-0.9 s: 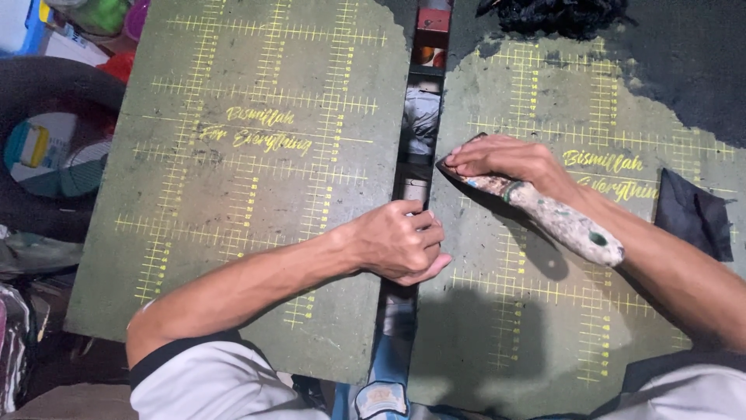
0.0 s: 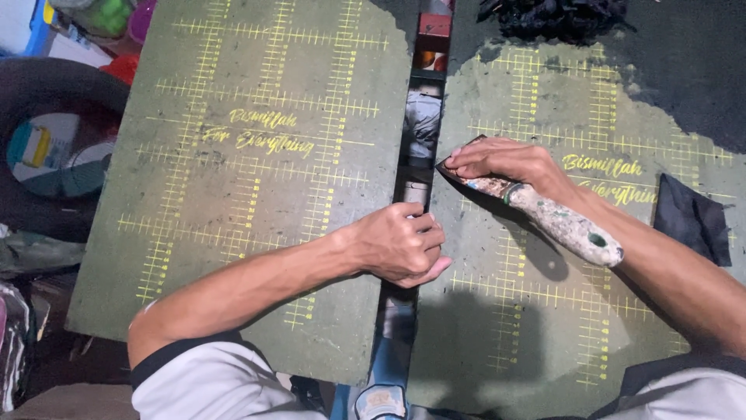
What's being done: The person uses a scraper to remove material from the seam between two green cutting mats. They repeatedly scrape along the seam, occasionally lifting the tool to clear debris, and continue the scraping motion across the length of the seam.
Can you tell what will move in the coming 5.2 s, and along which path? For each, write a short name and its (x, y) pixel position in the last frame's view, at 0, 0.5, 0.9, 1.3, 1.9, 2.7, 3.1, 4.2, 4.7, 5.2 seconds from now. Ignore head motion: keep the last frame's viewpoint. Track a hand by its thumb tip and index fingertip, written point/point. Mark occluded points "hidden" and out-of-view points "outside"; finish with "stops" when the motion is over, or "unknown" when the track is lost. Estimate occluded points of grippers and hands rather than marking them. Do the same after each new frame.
paint-stained scraper with white handle: (536, 209) (528, 209) (538, 210) (538, 217) (524, 225) (535, 246) (543, 256) (515, 324) (518, 291) (507, 285)
left hand: (443, 259)/(424, 249) (442, 257)/(422, 248) (445, 257)/(424, 247) (432, 191)/(414, 204) (412, 170)/(427, 162) (420, 182)/(426, 178) (417, 183)/(426, 180) (446, 212)/(426, 196) (430, 178)/(427, 179) (413, 166)/(429, 158)
right hand: (469, 198)/(462, 177) (463, 202)/(456, 175) (471, 204)/(456, 181) (479, 189)/(459, 185) (470, 190)/(450, 190) (470, 232)/(449, 214) (467, 236)/(440, 218) (460, 275)/(449, 263) (458, 253)/(444, 247) (451, 244)/(436, 239)

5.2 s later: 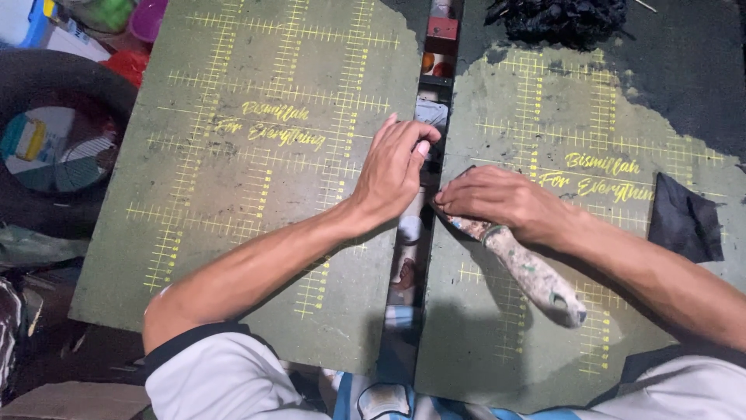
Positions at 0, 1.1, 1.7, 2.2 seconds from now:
paint-stained scraper with white handle: (513, 255) (518, 191) (561, 168) (542, 194)
left hand: (425, 145)/(439, 138) (423, 189)/(422, 190) (430, 192)/(458, 155) (427, 189)/(452, 153)
right hand: (459, 218)/(445, 214) (466, 178)/(458, 151) (499, 132)/(490, 110) (495, 170)/(477, 147)

